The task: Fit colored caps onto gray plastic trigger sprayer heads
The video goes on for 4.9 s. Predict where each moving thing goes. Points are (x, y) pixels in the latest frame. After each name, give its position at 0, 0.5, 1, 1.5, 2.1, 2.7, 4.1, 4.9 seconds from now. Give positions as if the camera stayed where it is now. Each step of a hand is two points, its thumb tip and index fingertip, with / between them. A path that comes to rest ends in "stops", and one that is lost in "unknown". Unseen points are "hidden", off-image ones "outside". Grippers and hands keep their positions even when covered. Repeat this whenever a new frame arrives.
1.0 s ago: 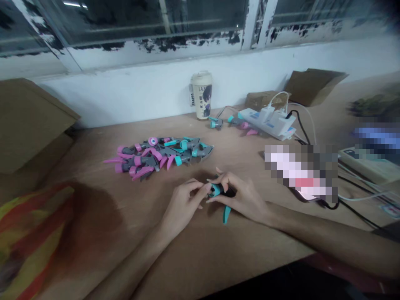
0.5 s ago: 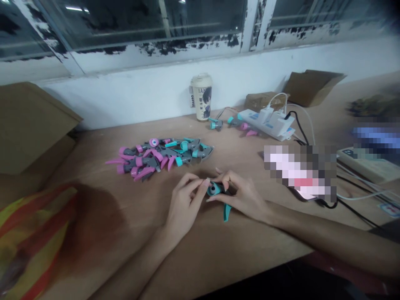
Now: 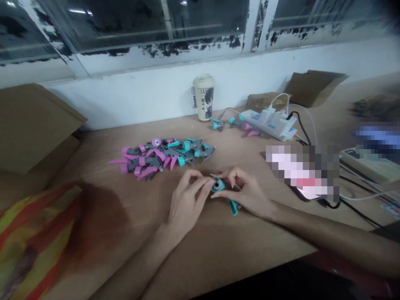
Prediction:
teal and gray trigger sprayer head: (221, 187) (224, 185) (222, 193) (219, 174) hidden hidden hidden hidden
teal and gray trigger sprayer head: (217, 125) (217, 125) (217, 125) (217, 125) (217, 125) hidden (217, 191) (214, 187)
left hand: (209, 185)/(215, 184) (218, 200)/(217, 189) (221, 201)/(221, 192) (204, 185)/(202, 175) (195, 178)/(194, 173) (195, 180)/(195, 175) (217, 197)/(211, 191) (217, 193)/(209, 190)
right hand: (217, 195)/(236, 188) (221, 194)/(243, 188) (220, 198)/(240, 196) (215, 180)/(225, 171) (169, 152)/(164, 138) unknown

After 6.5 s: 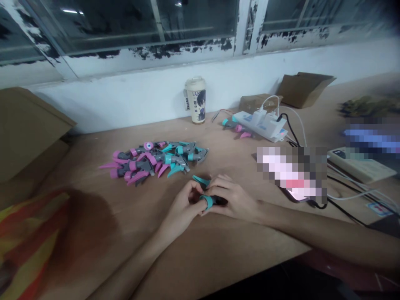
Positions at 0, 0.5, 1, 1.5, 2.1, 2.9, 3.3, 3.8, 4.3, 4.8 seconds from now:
teal and gray trigger sprayer head: (208, 197) (208, 186) (208, 191) (210, 193) (209, 186) (217, 185) (215, 185) (214, 187) (209, 182) (210, 184)
left hand: (208, 201)/(202, 196) (203, 201)/(207, 192) (202, 204)/(211, 192) (206, 199)/(211, 197) (204, 188)/(207, 186) (214, 203)/(217, 187) (208, 196)/(213, 186) (207, 195)/(210, 190) (209, 194)/(205, 182) (201, 190)/(206, 180)
right hand: (206, 213)/(203, 199) (212, 201)/(204, 185) (212, 205)/(202, 189) (211, 203)/(206, 193) (209, 200)/(209, 185) (214, 186)/(218, 185) (212, 188)/(216, 188) (211, 192)/(214, 188) (210, 194)/(206, 176) (213, 191)/(207, 180)

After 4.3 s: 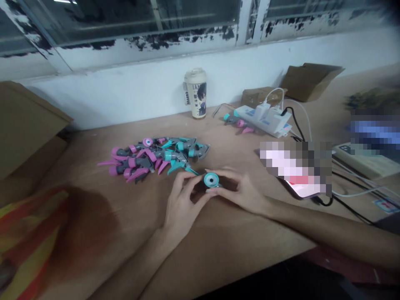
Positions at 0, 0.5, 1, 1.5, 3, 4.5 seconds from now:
teal and gray trigger sprayer head: (209, 179) (211, 181) (213, 184) (217, 182) (217, 187) (206, 179)
left hand: (210, 192)/(206, 179) (201, 187)/(207, 178) (205, 183)/(206, 179) (210, 183)/(210, 178) (218, 194)/(218, 183) (208, 189)/(207, 177)
right hand: (211, 192)/(206, 173) (214, 189)/(207, 177) (214, 188)/(214, 179) (213, 187)/(220, 177) (221, 182)/(221, 176) (216, 184)/(212, 182)

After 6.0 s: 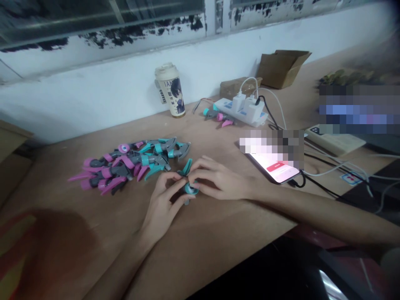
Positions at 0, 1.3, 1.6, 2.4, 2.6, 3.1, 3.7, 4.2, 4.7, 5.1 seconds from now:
teal and gray trigger sprayer head: (189, 185) (193, 179) (193, 179) (194, 177) (192, 175) (188, 179) (188, 179) (189, 180) (192, 181) (188, 178)
left hand: (190, 193)/(192, 183) (186, 191)/(190, 183) (190, 193)/(192, 178) (184, 186)/(190, 179) (187, 187)/(184, 176) (186, 188)/(188, 178) (189, 190)/(190, 178) (191, 192)/(195, 181) (192, 193)/(196, 182) (187, 189)/(189, 175)
right hand: (197, 187)/(190, 188) (194, 181)/(192, 176) (196, 178)/(194, 176) (195, 178)/(193, 175) (193, 179)/(192, 173) (192, 185)/(183, 173) (190, 183)/(185, 174) (191, 186)/(192, 178) (194, 185)/(197, 175) (192, 183)/(195, 175)

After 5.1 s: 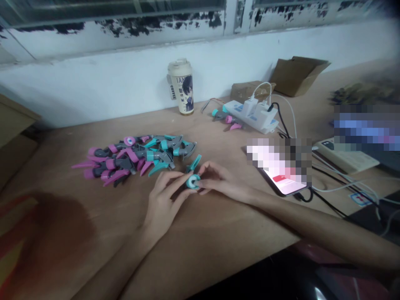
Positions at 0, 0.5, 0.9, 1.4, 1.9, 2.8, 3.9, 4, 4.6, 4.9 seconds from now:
teal and gray trigger sprayer head: (193, 178) (191, 180) (192, 181) (194, 182) (195, 185) (195, 190) (195, 191) (195, 191) (196, 181) (195, 183)
left hand: (190, 189)/(195, 176) (191, 191)/(194, 178) (192, 191)/(196, 180) (190, 193)/(189, 176) (193, 192)/(189, 179) (195, 197)/(195, 189) (197, 198)/(197, 189) (197, 197)/(196, 188) (191, 193)/(193, 187) (191, 198)/(196, 185)
right hand: (198, 184)/(201, 177) (202, 186)/(192, 186) (202, 188)/(191, 189) (196, 202)/(191, 177) (198, 190)/(194, 182) (195, 202)/(186, 192) (195, 204)/(192, 195) (195, 202)/(192, 194) (195, 190)/(196, 182) (196, 193)/(194, 182)

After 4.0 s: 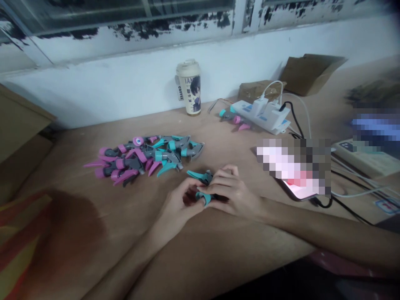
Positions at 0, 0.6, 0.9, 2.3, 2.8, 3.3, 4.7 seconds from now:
teal and gray trigger sprayer head: (204, 192) (206, 181) (204, 184) (204, 187) (205, 185) (204, 186) (201, 186)
left hand: (206, 198)/(205, 189) (200, 194)/(202, 188) (200, 199)/(205, 186) (198, 196)/(202, 192) (194, 195)/(201, 195) (193, 189)/(197, 190) (195, 192)/(198, 193)
right hand: (204, 203)/(201, 195) (204, 191)/(205, 182) (205, 193)/(203, 182) (201, 197)/(204, 190) (201, 199)/(201, 188) (203, 199)/(202, 185) (201, 201)/(200, 185)

